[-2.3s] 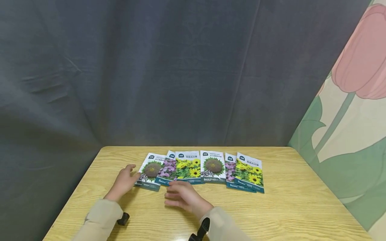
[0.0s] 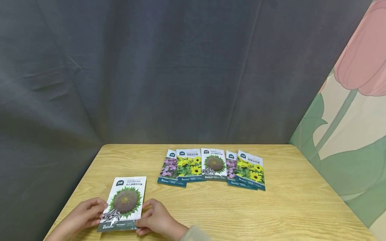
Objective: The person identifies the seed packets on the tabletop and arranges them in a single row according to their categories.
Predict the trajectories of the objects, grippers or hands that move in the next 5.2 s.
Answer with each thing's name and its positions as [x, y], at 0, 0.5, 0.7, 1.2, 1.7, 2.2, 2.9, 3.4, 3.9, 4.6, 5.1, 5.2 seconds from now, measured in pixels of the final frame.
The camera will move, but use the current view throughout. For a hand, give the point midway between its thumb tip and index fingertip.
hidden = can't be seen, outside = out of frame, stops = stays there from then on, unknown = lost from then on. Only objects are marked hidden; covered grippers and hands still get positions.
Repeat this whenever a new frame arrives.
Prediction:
white sunflower seed packet: [124, 203] [121, 209] [120, 209] [119, 209] [118, 209] [119, 206] stops
left hand: [112, 207] [109, 213] [109, 212] [108, 214] [108, 211] [111, 201] [165, 176] [192, 168] [204, 167] [206, 165] stops
right hand: [142, 217] [137, 226] [136, 226] [136, 222] [136, 222] [142, 216] [192, 177] [219, 167] [221, 170] stops

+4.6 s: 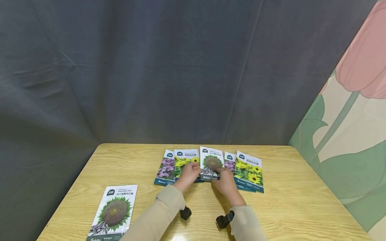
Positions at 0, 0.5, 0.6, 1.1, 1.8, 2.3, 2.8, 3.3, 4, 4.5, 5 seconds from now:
white sunflower seed packet: [212, 163] [210, 161] [210, 161] [205, 163] [191, 176] [178, 188] [164, 198] [155, 206] [150, 211] stops
left hand: [204, 166] [206, 167] [206, 167] [199, 169] [181, 181] [167, 183] [155, 182] [147, 190] [142, 195] stops
right hand: [219, 175] [218, 174] [218, 173] [220, 170] [210, 175] [197, 184] [184, 194] [175, 203] [171, 206] stops

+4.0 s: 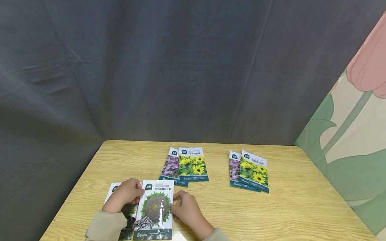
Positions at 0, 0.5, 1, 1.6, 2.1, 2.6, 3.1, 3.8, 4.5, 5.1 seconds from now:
purple flower seed packet: [173, 166] [173, 166] [173, 166] [173, 166] [173, 166] [172, 167] [174, 164] [174, 160] [174, 159] [185, 176]
left hand: [146, 193] [145, 194] [147, 192] [156, 182] [166, 173] [168, 168] [167, 165] [168, 161] [165, 166] [171, 182]
right hand: [175, 204] [174, 202] [174, 202] [177, 197] [186, 188] [188, 184] [189, 179] [187, 179] [189, 172] [207, 164]

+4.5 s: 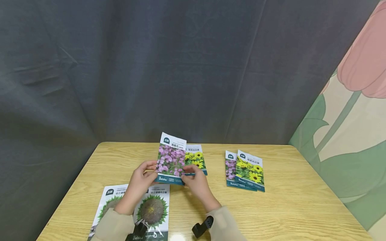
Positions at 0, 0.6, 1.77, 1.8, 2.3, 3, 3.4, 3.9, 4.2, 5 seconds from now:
purple flower seed packet: [171, 159] [182, 176] [188, 201] [189, 201] [186, 203] [184, 206] [185, 207] [185, 207] [186, 202] [186, 202]
left hand: [162, 167] [168, 182] [177, 212] [177, 212] [175, 213] [172, 219] [171, 219] [173, 217] [179, 210] [213, 183]
right hand: [186, 173] [204, 164] [207, 178] [207, 179] [203, 181] [199, 184] [199, 185] [199, 183] [203, 179] [231, 171]

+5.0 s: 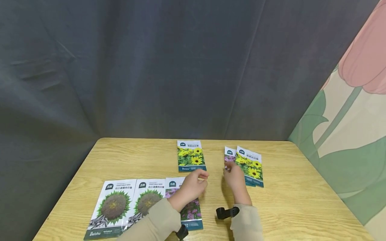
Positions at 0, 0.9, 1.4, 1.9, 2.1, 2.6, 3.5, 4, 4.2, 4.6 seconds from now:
purple flower seed packet: [230, 160] [231, 163] [231, 163] [231, 163] [231, 163] [230, 162] [220, 164] [217, 173] [217, 176] [218, 187]
left hand: [212, 179] [228, 174] [230, 172] [233, 175] [233, 176] [228, 174] [216, 176] [208, 186] [207, 189] [209, 200]
right hand: [230, 167] [236, 176] [236, 176] [238, 176] [237, 176] [238, 172] [234, 166] stops

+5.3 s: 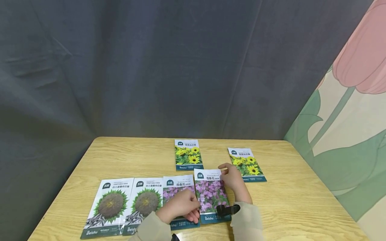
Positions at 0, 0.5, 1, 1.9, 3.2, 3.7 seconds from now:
left hand: [204, 209] [202, 210] [200, 212] [200, 212] [177, 157] [172, 152]
right hand: [225, 172] [224, 173] [223, 175] [222, 175] [215, 158] [211, 151]

